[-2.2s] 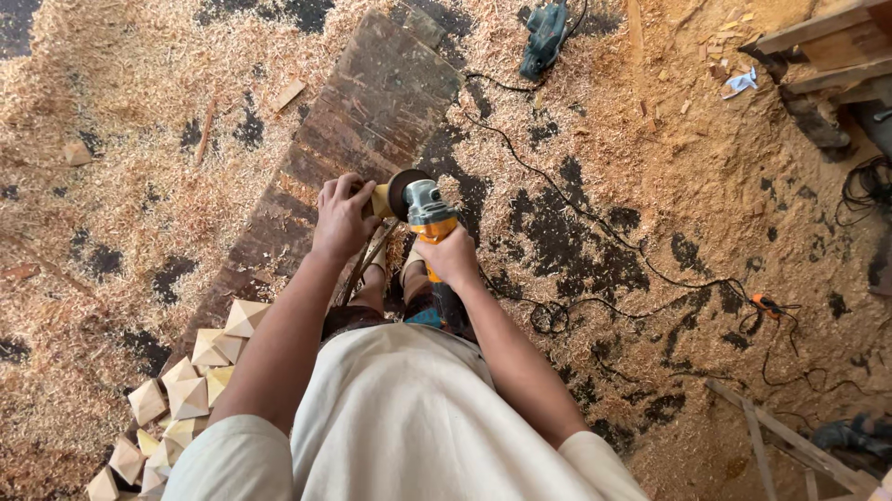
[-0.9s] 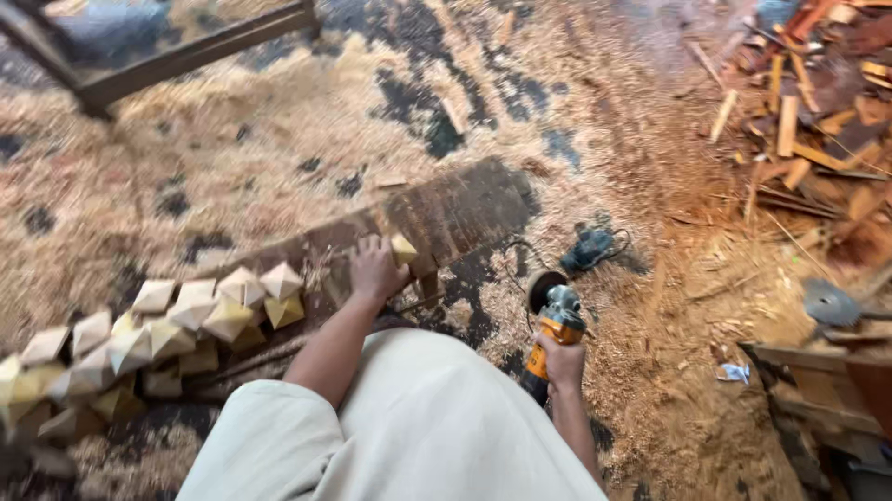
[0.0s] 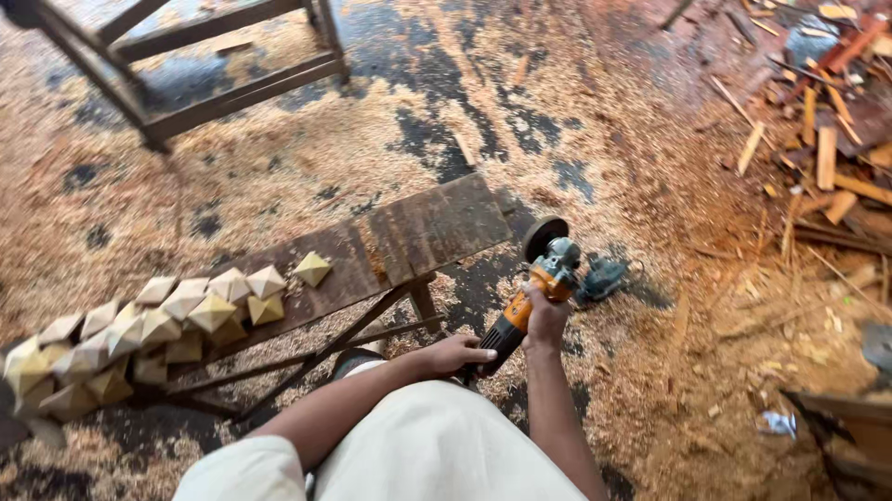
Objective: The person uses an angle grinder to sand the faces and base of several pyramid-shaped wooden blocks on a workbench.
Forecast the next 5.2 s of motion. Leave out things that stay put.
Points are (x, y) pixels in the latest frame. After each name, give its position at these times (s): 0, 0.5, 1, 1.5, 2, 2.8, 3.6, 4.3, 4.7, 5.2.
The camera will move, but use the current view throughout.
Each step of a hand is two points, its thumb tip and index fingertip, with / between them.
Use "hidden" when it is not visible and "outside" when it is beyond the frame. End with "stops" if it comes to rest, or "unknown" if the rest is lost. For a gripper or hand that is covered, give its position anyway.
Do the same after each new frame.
orange and black angle grinder: (537, 294) (551, 340) (604, 394) (673, 333) (729, 255) (664, 11) outside outside outside outside
left hand: (492, 352)/(489, 359) (503, 363)/(504, 366) (465, 308)/(466, 322) (519, 276)/(506, 275) (547, 225)/(534, 226) (498, 89)/(487, 99) (464, 82)/(468, 102) outside/(303, 13) outside outside
right hand: (528, 287)/(539, 275) (548, 329)/(555, 326) (605, 382)/(616, 381) (679, 324)/(675, 326) (740, 237)/(731, 239) outside outside outside outside outside

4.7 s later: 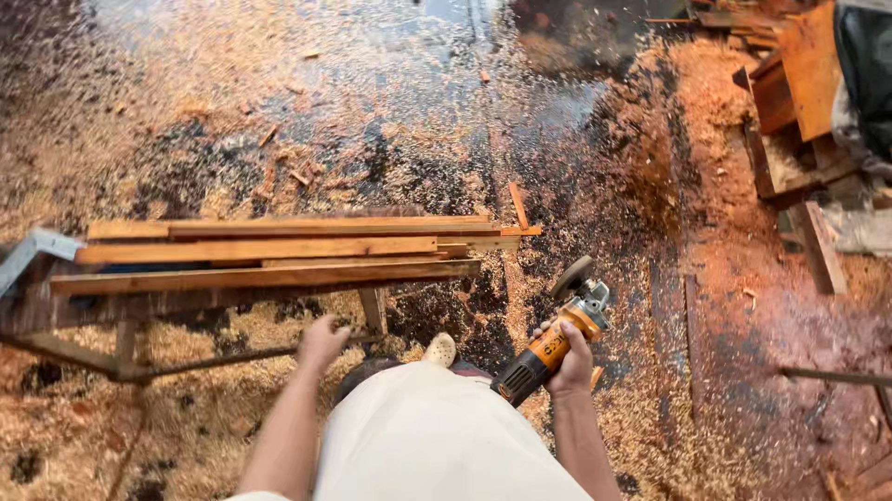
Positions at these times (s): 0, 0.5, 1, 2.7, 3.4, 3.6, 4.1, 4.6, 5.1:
orange and black angle grinder: (560, 337) (536, 363) (455, 493) outside outside outside outside outside outside
bundle of long wooden strips: (290, 250) (290, 250) (302, 241) hidden (459, 344) (483, 397) (602, 495) outside outside
left hand: (347, 331)/(333, 317) (345, 294)/(346, 231) (320, 282)/(343, 224) unknown
right hand: (562, 323)/(557, 318) (548, 352)/(543, 347) (475, 492)/(478, 478) outside outside outside outside outside outside

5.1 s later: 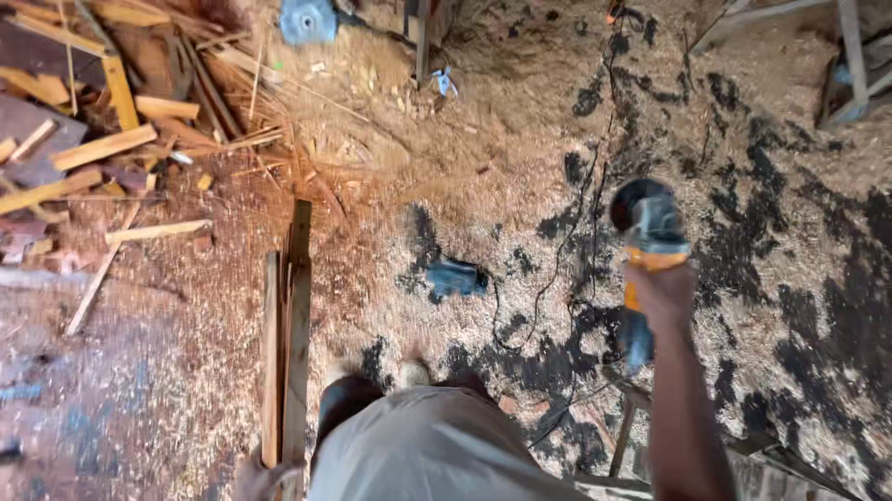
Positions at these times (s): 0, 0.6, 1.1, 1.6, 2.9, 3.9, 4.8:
orange and black angle grinder: (648, 276) (516, 108) (455, 64) outside outside outside outside
bundle of long wooden strips: (284, 369) (249, 170) (285, 32) outside outside outside outside
left hand: (304, 457)/(291, 436) (247, 210)/(239, 200) (260, 59)/(247, 31) outside outside outside outside
right hand: (627, 264)/(640, 253) (498, 106)/(520, 101) (444, 49)/(452, 54) outside outside outside outside

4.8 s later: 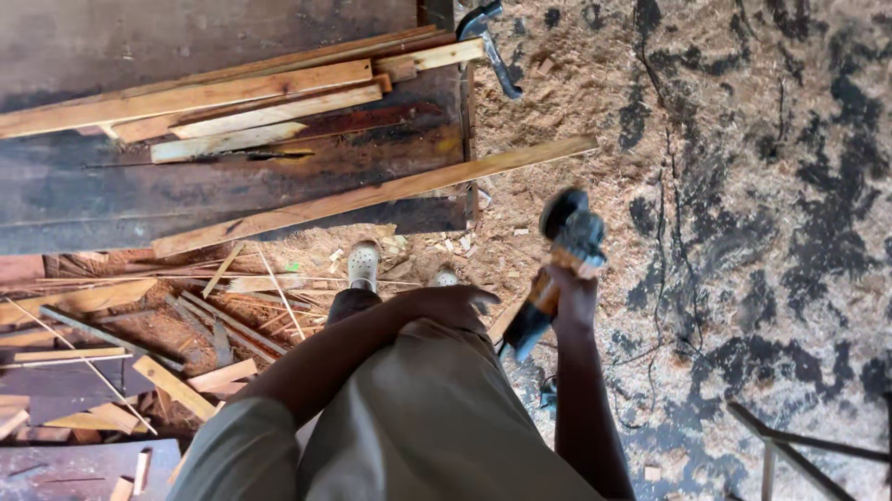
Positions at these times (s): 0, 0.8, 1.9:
orange and black angle grinder: (555, 280) (536, 239) (363, 225)
long flat wooden strip: (376, 195) (376, 195) (287, 201)
left hand: (481, 326)/(496, 295) (444, 286)/(456, 266) (251, 206)/(250, 182)
right hand: (551, 269)/(557, 256) (520, 229)/(530, 218) (345, 235)/(375, 218)

